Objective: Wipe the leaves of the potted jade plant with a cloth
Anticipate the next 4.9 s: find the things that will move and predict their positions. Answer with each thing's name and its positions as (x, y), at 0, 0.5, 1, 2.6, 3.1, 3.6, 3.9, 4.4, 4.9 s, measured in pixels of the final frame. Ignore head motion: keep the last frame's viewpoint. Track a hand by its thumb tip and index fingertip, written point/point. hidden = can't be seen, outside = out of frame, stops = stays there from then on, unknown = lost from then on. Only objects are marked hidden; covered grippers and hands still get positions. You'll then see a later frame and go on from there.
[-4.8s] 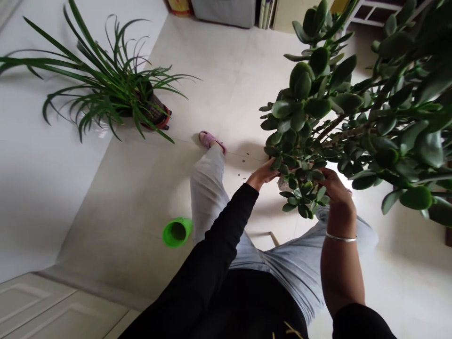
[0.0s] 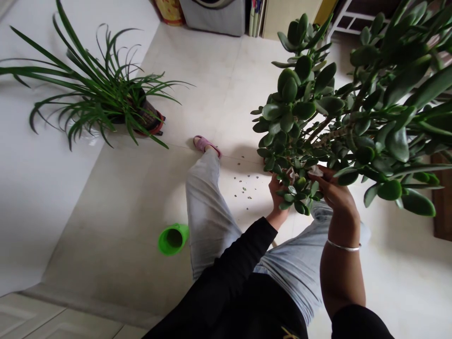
white cloth: (302, 175) (301, 176) (301, 180) (312, 232) (308, 198) (304, 198) (301, 197) stops
right hand: (304, 174)/(305, 170) (306, 175)/(305, 170) (316, 173)/(314, 167) unknown

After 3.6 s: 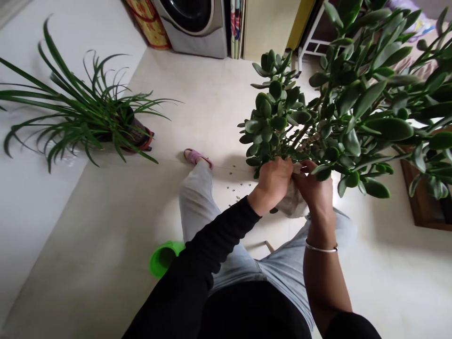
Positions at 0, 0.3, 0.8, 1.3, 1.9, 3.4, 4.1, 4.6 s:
white cloth: (293, 198) (290, 197) (291, 195) (290, 196) (291, 194) (311, 208) (270, 229) (256, 217)
left hand: (282, 168)/(286, 169) (283, 167)/(287, 167) (283, 164)/(286, 166) (283, 165)/(286, 165) (281, 164)/(285, 166) (281, 194)/(284, 192) (231, 189)/(234, 197) (246, 190)/(248, 188)
right hand: (294, 170)/(295, 169) (292, 169)/(291, 167) (297, 166)/(293, 168) (294, 168)/(289, 167) (294, 164)/(295, 165) (335, 193)/(332, 189) (311, 220)/(292, 219) (264, 226)/(258, 215)

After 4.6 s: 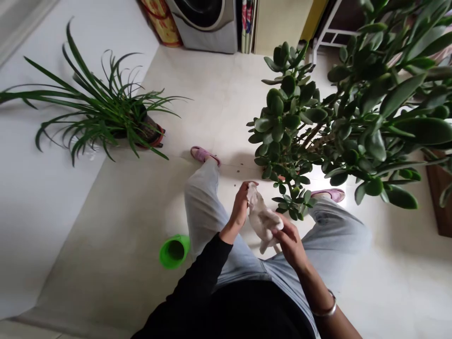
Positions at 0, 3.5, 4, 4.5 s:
white cloth: (263, 218) (288, 215) (297, 224) (311, 240)
potted jade plant: (333, 121) hidden (421, 134) (421, 134)
left hand: (253, 190)/(255, 188) (287, 188)/(282, 194) unknown

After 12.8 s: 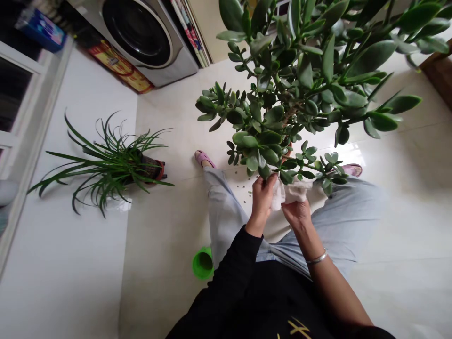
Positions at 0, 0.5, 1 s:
white cloth: (292, 193) (284, 189) (283, 192)
right hand: (294, 184)/(290, 183) (280, 182)/(283, 178) (284, 182)/(286, 177)

